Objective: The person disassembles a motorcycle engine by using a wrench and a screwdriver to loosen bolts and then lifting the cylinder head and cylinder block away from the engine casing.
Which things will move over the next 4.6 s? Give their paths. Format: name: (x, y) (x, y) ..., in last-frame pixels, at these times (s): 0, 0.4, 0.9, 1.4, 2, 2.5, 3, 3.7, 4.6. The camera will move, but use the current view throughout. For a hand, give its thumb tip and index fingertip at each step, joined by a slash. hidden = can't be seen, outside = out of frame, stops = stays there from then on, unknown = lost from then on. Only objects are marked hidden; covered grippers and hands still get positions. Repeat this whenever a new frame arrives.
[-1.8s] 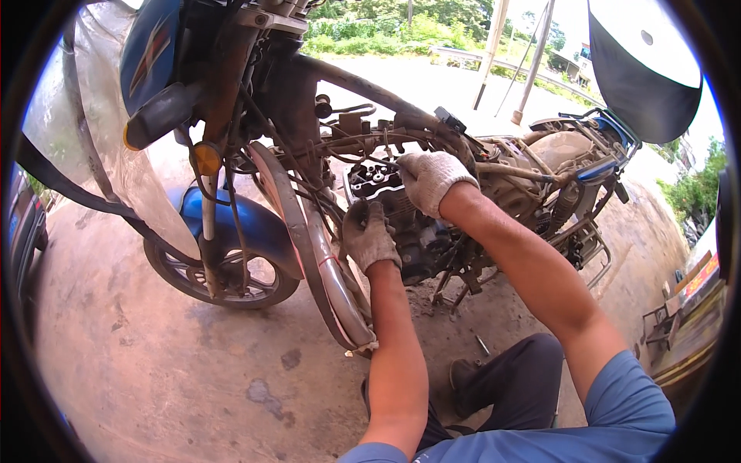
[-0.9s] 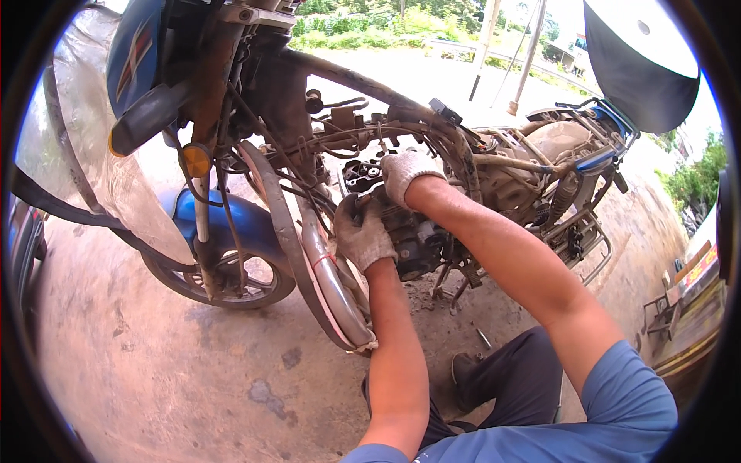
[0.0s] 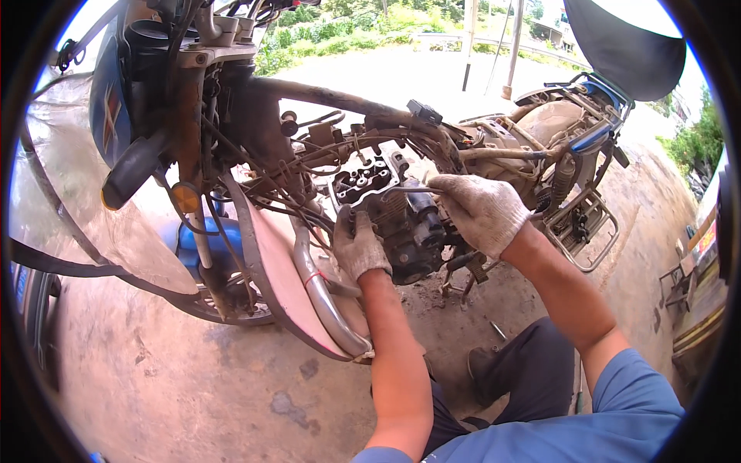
flexible magnetic pickup tool with black handle: (426, 190) (510, 266) (563, 245) (544, 250) (522, 256) (517, 279) (467, 285) (477, 288) (472, 296)
small metal nut: hidden (452, 208) (554, 250) hidden hidden hidden hidden hidden hidden
left hand: (359, 212)/(349, 208) (454, 215)/(442, 197) (550, 254)/(553, 237) (581, 201)/(578, 195) (577, 192)/(577, 184) (403, 229)/(407, 231) (336, 197)/(331, 189) (341, 159)/(327, 155) (347, 157)/(333, 149)
right hand: (447, 196)/(437, 181) (516, 271)/(504, 260) (559, 252)/(547, 256) (524, 292)/(515, 287) (529, 282)/(520, 267) (518, 278)/(510, 265) (492, 280)/(486, 266) (479, 291)/(469, 279) (477, 306)/(464, 287)

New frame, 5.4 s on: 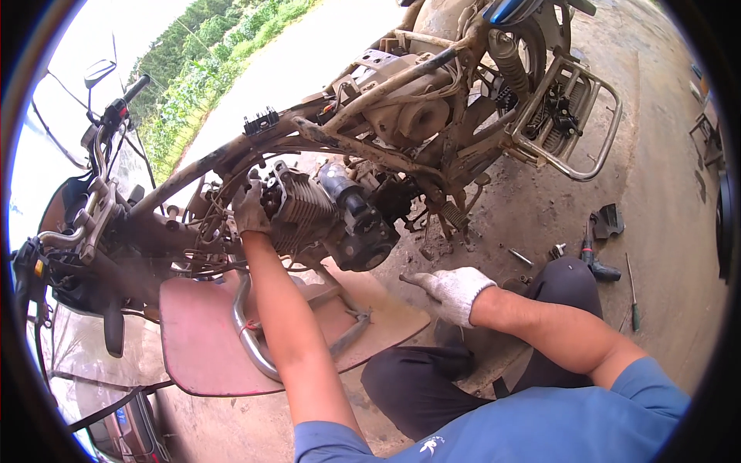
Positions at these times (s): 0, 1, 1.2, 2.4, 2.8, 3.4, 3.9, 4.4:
flexible magnetic pickup tool with black handle: (426, 287) (423, 291) (423, 290) (422, 293) (423, 298) (420, 303) stops
right hand: (431, 298)/(417, 276) (430, 302)/(412, 282) (434, 302)/(411, 282) (432, 307)/(411, 286) (435, 307)/(415, 291) stops

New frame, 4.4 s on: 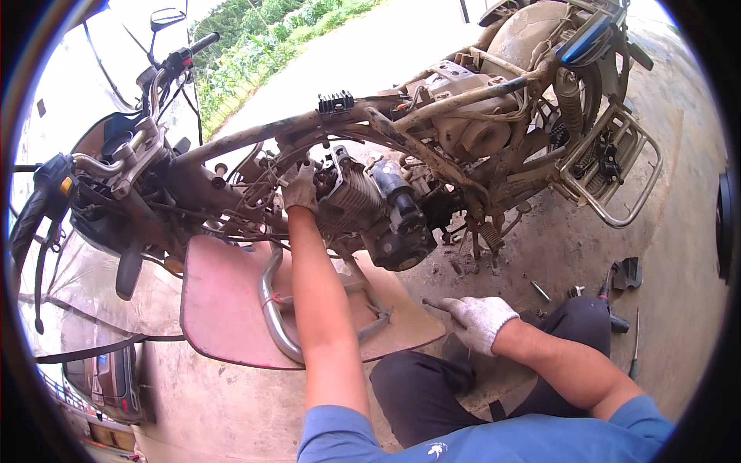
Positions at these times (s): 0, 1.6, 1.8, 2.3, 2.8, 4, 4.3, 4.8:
left hand: (308, 156)/(302, 156) (315, 158)/(309, 150) (318, 156)/(304, 150) (317, 157)/(303, 148) (315, 153)/(307, 153) (314, 159)/(302, 158) (321, 153)/(317, 156) (320, 152)/(311, 153)

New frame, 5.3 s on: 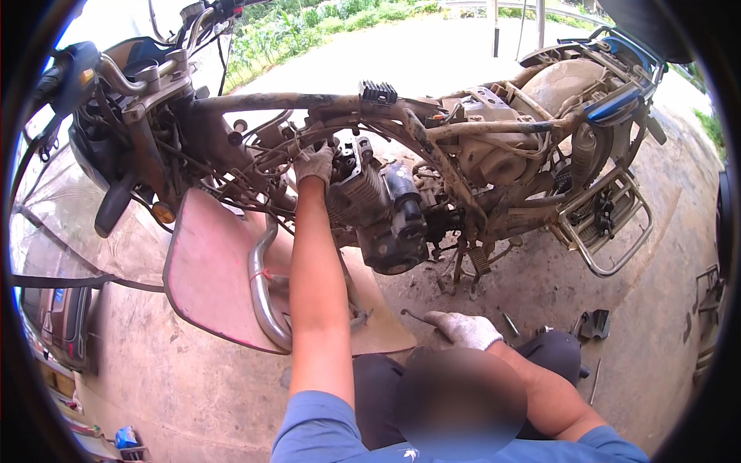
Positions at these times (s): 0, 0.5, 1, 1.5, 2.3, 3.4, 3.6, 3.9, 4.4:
flexible magnetic pickup tool with black handle: (431, 322) (427, 325) (436, 319) (431, 319) (370, 171) (339, 165) (334, 173) (343, 152) (344, 156)
left hand: (335, 138)/(329, 141) (336, 142)/(330, 143) (329, 138)/(306, 140) (331, 137)/(306, 133) (311, 136)/(304, 141) (343, 149)/(339, 146) (325, 151)/(318, 145) (311, 150)/(301, 144) (310, 151)/(306, 145)
right hand: (437, 332)/(431, 315) (435, 333)/(430, 316) (439, 331)/(429, 313) (443, 332)/(434, 312) (375, 174)/(373, 165) (358, 168)/(349, 159) (353, 181)/(345, 171) (361, 164)/(356, 147) (359, 159)/(358, 149)

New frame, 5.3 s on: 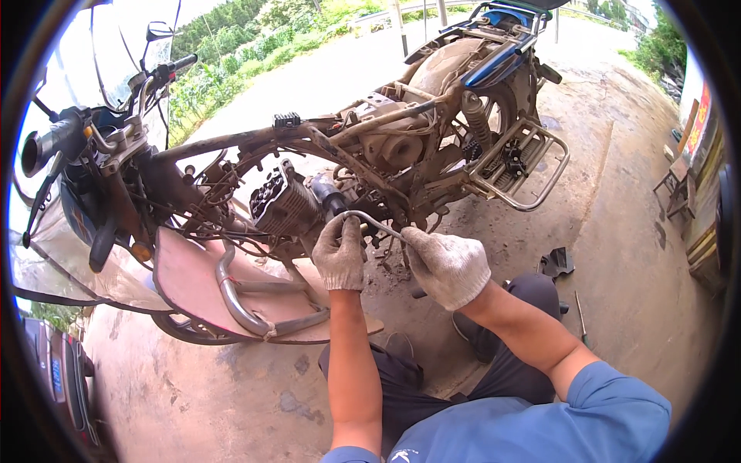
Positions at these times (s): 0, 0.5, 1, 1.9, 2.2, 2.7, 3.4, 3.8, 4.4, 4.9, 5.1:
flexible magnetic pickup tool with black handle: (401, 236) (442, 229) (446, 231) (440, 242) (568, 201) (626, 246) (622, 240) (594, 293) stops
small metal nut: (345, 215) (419, 241) (405, 236) (435, 213) (444, 206) hidden hidden hidden hidden hidden hidden
left hand: (357, 220)/(351, 216) (415, 247)/(417, 239) (407, 249)/(399, 231) (420, 251)/(419, 234) (446, 210)/(443, 203) (517, 131)/(517, 127) (483, 244)/(485, 245) (477, 290)/(476, 289) (453, 288)/(452, 286) (254, 228)/(257, 225) (254, 223)/(259, 229)
right hand: (416, 250)/(411, 231) (428, 228)/(421, 226) (429, 234)/(424, 234) (426, 245)/(416, 236) (555, 201)/(547, 193) (625, 259)/(624, 257) (626, 251)/(626, 243) (593, 312)/(593, 309) (552, 298)/(554, 290) (359, 209)/(352, 202) (341, 245)/(337, 239)

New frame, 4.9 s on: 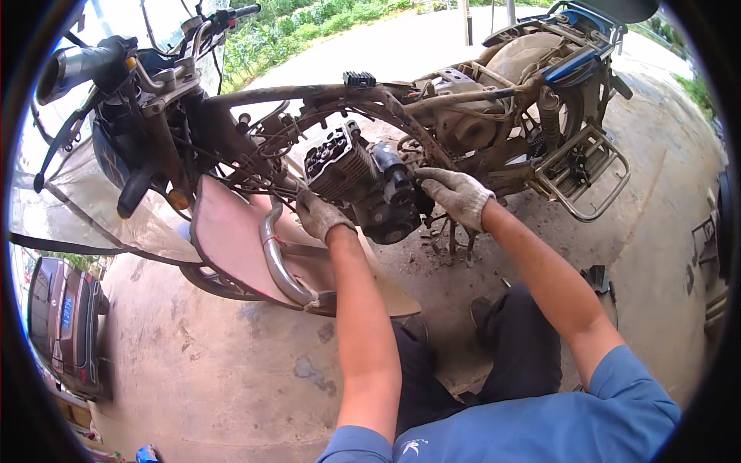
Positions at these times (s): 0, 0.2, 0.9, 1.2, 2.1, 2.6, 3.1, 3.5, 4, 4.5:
green-handled screwdriver: (603, 350) (603, 350) (603, 350) (603, 350) (635, 315) (439, 222) (423, 219) (446, 197) (428, 195) (413, 205)
left hand: (311, 187)/(315, 184) (311, 182)/(314, 188) (296, 184)/(290, 184) (307, 188)/(302, 184) (327, 182)/(318, 171) (321, 186)/(320, 181) (311, 185)/(313, 184) (295, 191)/(302, 192) (300, 192)/(307, 185) (320, 190)/(318, 180)
right hand: (431, 185)/(423, 177) (405, 220)/(400, 212) (541, 396)/(542, 393) (569, 387)/(574, 385) (632, 355)/(635, 346) (466, 244)/(459, 223) (438, 254)/(441, 243) (444, 243)/(445, 227) (436, 227)/(432, 227) (427, 231)/(426, 221)

